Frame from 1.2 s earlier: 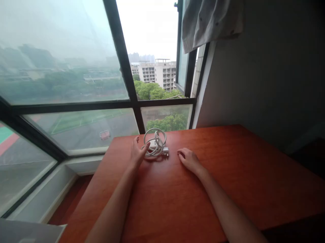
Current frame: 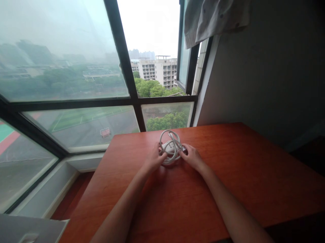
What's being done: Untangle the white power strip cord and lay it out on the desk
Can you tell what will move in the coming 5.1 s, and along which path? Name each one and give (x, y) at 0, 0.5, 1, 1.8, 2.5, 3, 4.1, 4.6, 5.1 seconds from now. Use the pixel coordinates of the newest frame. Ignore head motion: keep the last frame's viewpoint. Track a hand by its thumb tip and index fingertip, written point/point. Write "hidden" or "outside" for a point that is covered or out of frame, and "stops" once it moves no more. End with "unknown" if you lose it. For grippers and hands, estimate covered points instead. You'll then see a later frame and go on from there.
white power strip with cord: (170, 147) (171, 148) (170, 148) (172, 149) (177, 150) (173, 148) (172, 154) (173, 154) (171, 148)
left hand: (167, 153)/(165, 145) (163, 147)/(162, 143) (162, 147)/(164, 146) (170, 155)/(166, 150) (172, 159)/(168, 152) (162, 149)/(153, 141) (163, 162)/(152, 158) (172, 152)/(171, 150) (178, 158)/(181, 155)
right hand: (179, 151)/(179, 147) (182, 149)/(180, 147) (182, 150)/(181, 148) (182, 151)/(181, 147) (182, 149)/(184, 145) (184, 147)/(186, 145) (181, 148)/(182, 141) (188, 153)/(187, 144) (186, 150)/(184, 149)

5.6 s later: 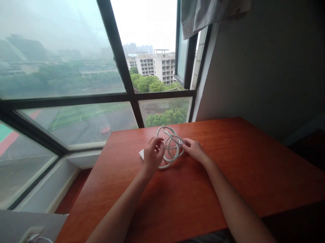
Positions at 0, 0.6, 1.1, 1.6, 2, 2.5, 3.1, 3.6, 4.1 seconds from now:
left hand: (162, 144)/(164, 142) (172, 148)/(171, 147) (174, 150)/(174, 150) (170, 149)/(169, 149) (160, 139)/(161, 138) (151, 135)/(154, 135) (145, 135)/(149, 134) (150, 131)/(152, 130) (162, 112)/(162, 113)
right hand: (182, 145)/(180, 142) (181, 143)/(178, 143) (178, 151)/(176, 139) (178, 149)/(180, 140) (180, 147)/(180, 144) (182, 149)/(179, 139) (184, 139)/(181, 140) (181, 141)/(179, 139) (180, 143)/(176, 138)

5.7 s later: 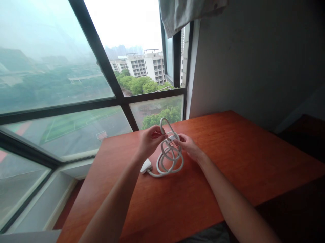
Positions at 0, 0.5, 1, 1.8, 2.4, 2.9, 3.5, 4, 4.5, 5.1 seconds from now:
left hand: (169, 138)/(164, 134) (171, 141)/(168, 139) (172, 143)/(171, 140) (159, 141)/(163, 136) (149, 137)/(160, 134) (151, 144)/(161, 134) (155, 144)/(163, 134) (162, 148)/(166, 134) (164, 149)/(167, 134) (171, 151)/(169, 134)
right hand: (174, 141)/(172, 138) (174, 138)/(173, 136) (176, 139)/(174, 136) (175, 145)/(170, 139) (176, 145)/(171, 139) (179, 145)/(174, 143) (178, 141)/(173, 141) (176, 146)/(172, 140) (172, 149)/(174, 141) (171, 151)/(171, 138)

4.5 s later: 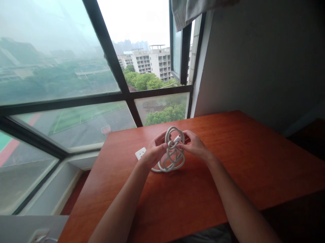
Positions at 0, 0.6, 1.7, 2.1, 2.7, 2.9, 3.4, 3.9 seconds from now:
left hand: (169, 145)/(172, 130) (176, 148)/(174, 131) (166, 138)/(169, 137) (170, 140)/(170, 136) (168, 137)/(166, 133) (173, 141)/(168, 132) (165, 136)/(162, 132) (166, 136)/(167, 134)
right hand: (177, 146)/(178, 138) (175, 148)/(176, 136) (181, 135)/(177, 132) (181, 135)/(178, 132) (182, 136)/(177, 135) (182, 136)/(178, 135) (184, 140)/(177, 132) (183, 137)/(183, 132)

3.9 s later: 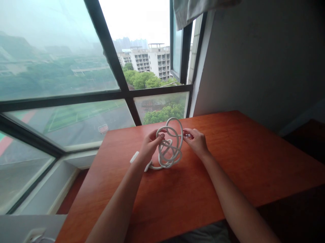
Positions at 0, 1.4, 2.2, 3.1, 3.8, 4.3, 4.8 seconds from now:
white power strip with cord: (168, 147) (161, 151) (166, 153) (169, 150) (163, 150) stops
left hand: (166, 135)/(167, 132) (152, 133)/(152, 130) (162, 134)/(163, 132) (164, 149)/(162, 154) (152, 139)/(151, 146) (154, 143)/(156, 136) (158, 142)/(158, 136)
right hand: (182, 136)/(182, 131) (207, 128)/(200, 127) (195, 140)/(190, 138) (203, 136)/(202, 131) (183, 144)/(178, 145) (174, 148)/(171, 145) (168, 150)/(166, 140)

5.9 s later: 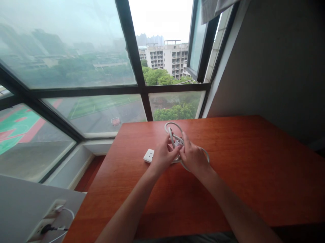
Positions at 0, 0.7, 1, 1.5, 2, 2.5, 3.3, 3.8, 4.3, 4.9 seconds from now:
left hand: (180, 147)/(176, 134) (178, 147)/(173, 132) (178, 148)/(173, 135) (174, 145)/(168, 134) (174, 145)/(169, 134) (176, 148)/(173, 137) (181, 153)/(183, 142) (177, 144)/(178, 140) (174, 142)/(173, 137) (168, 139)/(169, 137)
right hand: (183, 148)/(182, 132) (184, 148)/(180, 135) (187, 146)/(181, 133) (187, 145)/(187, 138) (183, 147)/(179, 139) (185, 144)/(181, 141) (180, 149)/(175, 147) (184, 142)/(184, 134) stops

